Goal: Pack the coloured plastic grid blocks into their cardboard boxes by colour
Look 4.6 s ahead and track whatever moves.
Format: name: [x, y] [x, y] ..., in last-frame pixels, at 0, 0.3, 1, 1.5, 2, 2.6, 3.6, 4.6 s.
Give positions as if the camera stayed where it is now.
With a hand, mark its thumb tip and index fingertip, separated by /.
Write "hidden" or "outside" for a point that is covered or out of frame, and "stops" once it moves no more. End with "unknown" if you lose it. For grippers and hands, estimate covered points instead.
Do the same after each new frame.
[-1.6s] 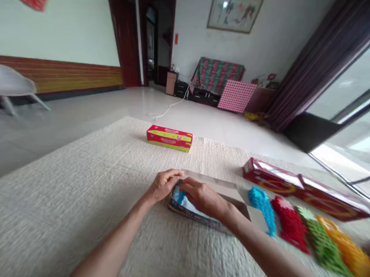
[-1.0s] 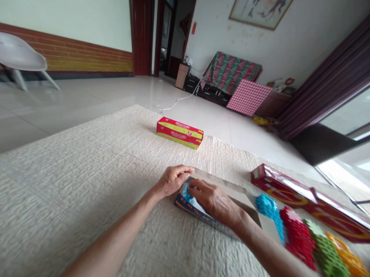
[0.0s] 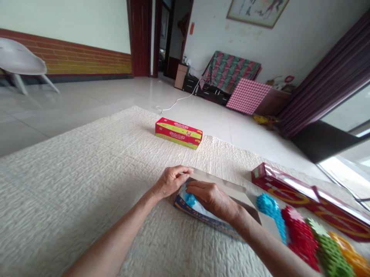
blue triangular grid blocks: [190, 199] [190, 200] [190, 197] [191, 198] [188, 196] [186, 198] [191, 198] [304, 220]
left hand: [188, 175]/[194, 173] [188, 176]/[194, 174] [188, 175]/[193, 173] [188, 183]/[197, 173] [189, 180]/[195, 173] stops
right hand: [194, 192]/[189, 199] [195, 194]/[190, 198] [204, 195]/[201, 200] [208, 195]/[203, 200] [201, 192]/[197, 196] [196, 191]/[191, 193] [201, 195]/[196, 196] [307, 226]/[294, 216]

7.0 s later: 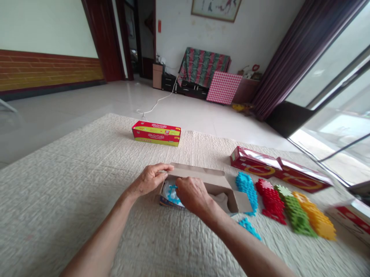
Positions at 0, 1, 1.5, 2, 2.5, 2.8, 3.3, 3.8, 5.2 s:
blue square grid block: hidden [251, 209] [252, 208] [256, 212] [248, 224] [248, 225] [225, 189] [195, 191] [194, 198]
right hand: [180, 188]/[180, 189] [259, 207]/[255, 199] [257, 208]/[252, 200] [263, 212]/[259, 208] [258, 230]/[254, 220] [253, 237]/[249, 222] [231, 203]/[230, 190] [199, 200]/[196, 191] [257, 203]/[252, 197]

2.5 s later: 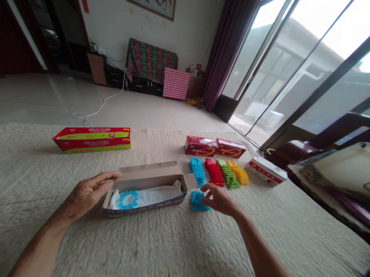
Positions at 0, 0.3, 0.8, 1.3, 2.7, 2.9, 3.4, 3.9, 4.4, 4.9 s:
blue square grid block: [198, 198] [198, 198] [171, 177] [147, 188] [149, 196] stops
blue square grid block: hidden hidden hidden hidden [200, 180] [200, 181] [203, 179] [170, 184] [169, 188] [167, 191]
right hand: [204, 199]/[201, 193] [201, 206]/[198, 196] [175, 187]/[173, 176] [150, 196]/[146, 188] [202, 178]/[199, 175] [202, 178]/[201, 175] [205, 175]/[204, 174] [172, 177]/[169, 178] [171, 181]/[170, 183] [205, 162]/[204, 164]

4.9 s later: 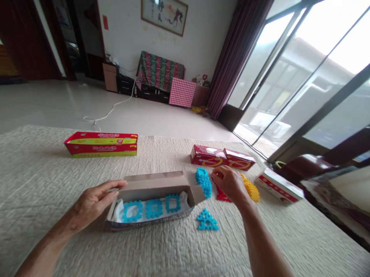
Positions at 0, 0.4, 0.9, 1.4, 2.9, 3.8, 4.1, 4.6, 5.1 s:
blue square grid block: hidden [206, 190] [206, 191] [209, 194] hidden [135, 204] [133, 209] stops
right hand: [214, 174]/[213, 177] [210, 190]/[207, 186] [208, 191]/[207, 186] [211, 195]/[209, 192] unknown

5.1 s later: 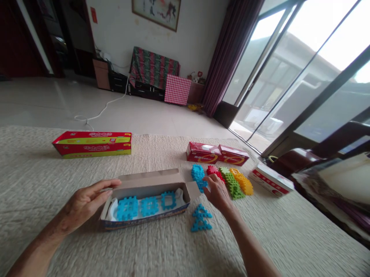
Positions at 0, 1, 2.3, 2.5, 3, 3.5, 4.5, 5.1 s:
blue square grid block: [202, 185] [203, 202] [149, 206] stops
blue square grid block: hidden hidden [201, 183] [201, 183] [202, 184] [203, 199] [195, 181] [172, 197]
right hand: [205, 187]/[202, 181] [207, 205]/[202, 195] [202, 172]/[199, 172] [209, 179]/[204, 176] [206, 186]/[203, 179] [206, 195]/[205, 191] [194, 189]/[195, 180] [178, 204]/[174, 195]

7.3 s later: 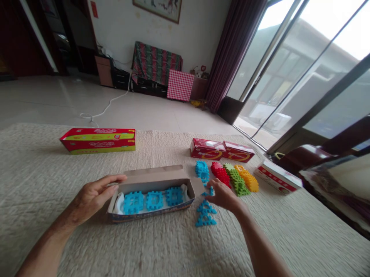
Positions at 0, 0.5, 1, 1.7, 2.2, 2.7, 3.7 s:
blue square grid block: [208, 190] [207, 176] [135, 198] [133, 202] stops
blue square grid block: hidden hidden hidden [202, 175] [203, 175] [203, 176] [206, 190]
right hand: [208, 196]/[207, 189] [205, 184]/[208, 177] [138, 203]/[132, 193] [212, 168]/[207, 167] [210, 177]/[204, 169] [208, 178]/[206, 171] [203, 194]/[202, 184]

